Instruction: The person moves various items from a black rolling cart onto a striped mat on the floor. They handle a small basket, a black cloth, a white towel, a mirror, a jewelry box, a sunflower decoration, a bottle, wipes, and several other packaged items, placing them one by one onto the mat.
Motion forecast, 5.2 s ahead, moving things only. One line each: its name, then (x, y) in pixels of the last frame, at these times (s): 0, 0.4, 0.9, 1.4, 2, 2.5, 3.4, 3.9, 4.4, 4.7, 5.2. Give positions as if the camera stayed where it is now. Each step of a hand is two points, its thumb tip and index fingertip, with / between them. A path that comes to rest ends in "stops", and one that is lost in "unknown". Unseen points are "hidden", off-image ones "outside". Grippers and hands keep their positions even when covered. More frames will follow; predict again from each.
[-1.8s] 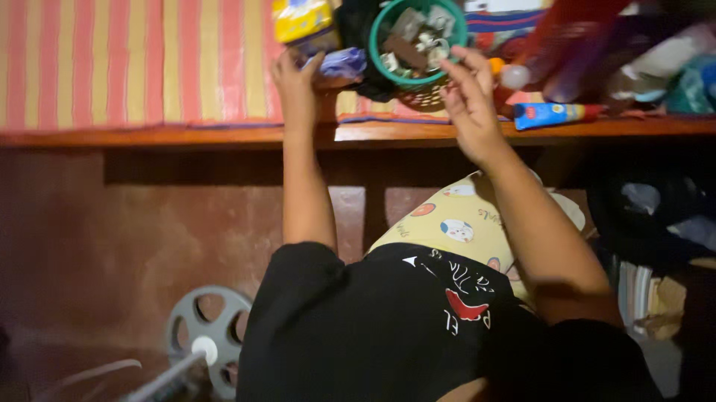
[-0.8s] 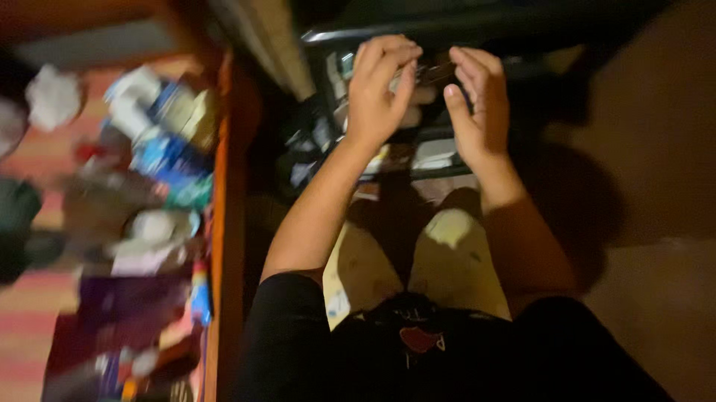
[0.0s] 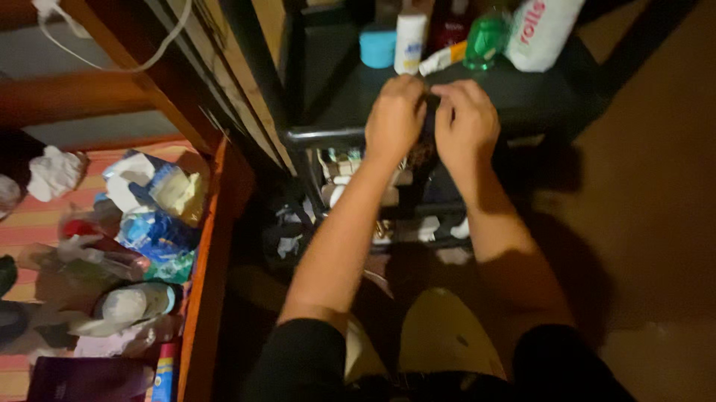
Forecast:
small white powder bottle: (409, 42) (409, 30) (409, 37) (406, 57) (398, 53) (334, 146) (143, 360) (141, 362) (157, 295) stops
pale pink Vaseline lotion bottle: hidden outside outside outside (422, 13) (388, 130) (134, 332) (129, 335) (150, 269) stops
left hand: (421, 101)/(423, 89) (408, 91)/(412, 65) (409, 86)/(379, 32) (421, 72)/(393, 53) (413, 68)/(384, 50) (355, 169)/(317, 143) (166, 358)/(129, 376) (164, 361)/(129, 383) (149, 363)/outside (250, 241)/(218, 228) (454, 102)/(461, 88)
right hand: (442, 97)/(436, 88) (416, 32)/outside (409, 45)/(417, 18) (433, 0)/outside (428, 12)/outside (447, 97)/(448, 87) (136, 324)/(114, 318) (175, 338)/(139, 316) (161, 348)/(126, 330) (277, 230)/(249, 208) (476, 113)/(479, 103)

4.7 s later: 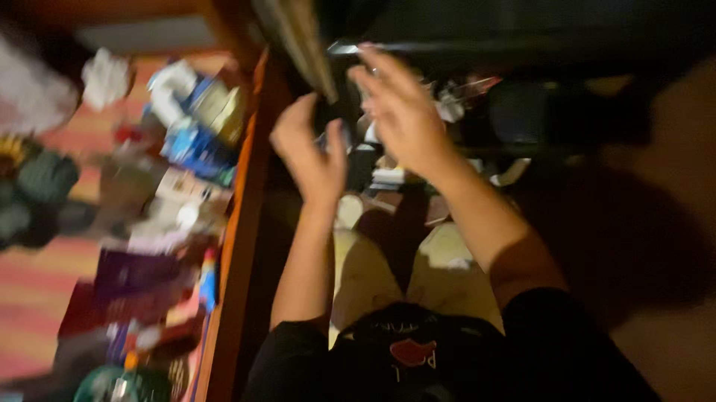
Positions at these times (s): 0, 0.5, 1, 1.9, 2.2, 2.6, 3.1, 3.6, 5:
white bag of cotton rolls: hidden hidden outside outside outside outside outside outside (384, 144)
left hand: (336, 125)/(310, 101) outside outside outside outside outside outside outside (424, 205)/(384, 145)
right hand: (378, 109)/(356, 75) outside outside outside outside outside outside outside (503, 61)/(517, 32)

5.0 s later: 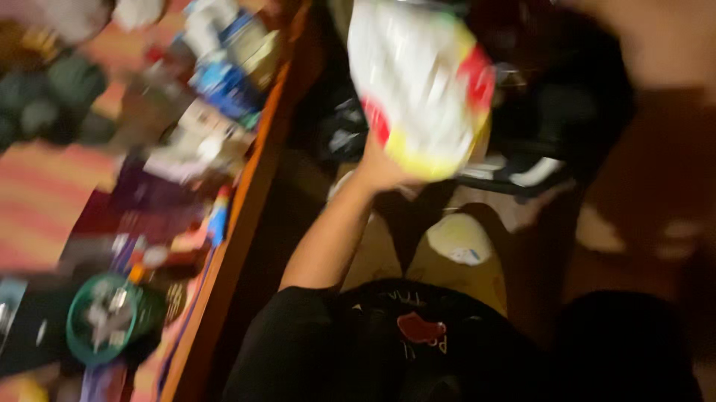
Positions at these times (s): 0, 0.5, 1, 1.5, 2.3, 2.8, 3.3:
white bag of cotton rolls: (421, 89) (197, 282) (85, 295) (70, 281) (45, 290) (17, 319) (17, 319)
small green bottle: hidden (188, 245) (65, 282) (70, 306) hidden hidden hidden
dark red perfume bottle: hidden (245, 238) (103, 254) (108, 259) (105, 258) (120, 277) (120, 277)
left hand: (442, 169)/(422, 95) (249, 298)/(187, 254) (143, 282)/(88, 300) (128, 280)/(66, 303) (106, 279)/(31, 311) (93, 284)/(20, 326) (190, 163)/(161, 159)
right hand: (580, 19)/outside (239, 247)/(233, 230) (86, 266)/(73, 251) (80, 264)/(52, 254) (83, 265)/(55, 252) (72, 263)/(37, 238) (203, 114)/(188, 85)

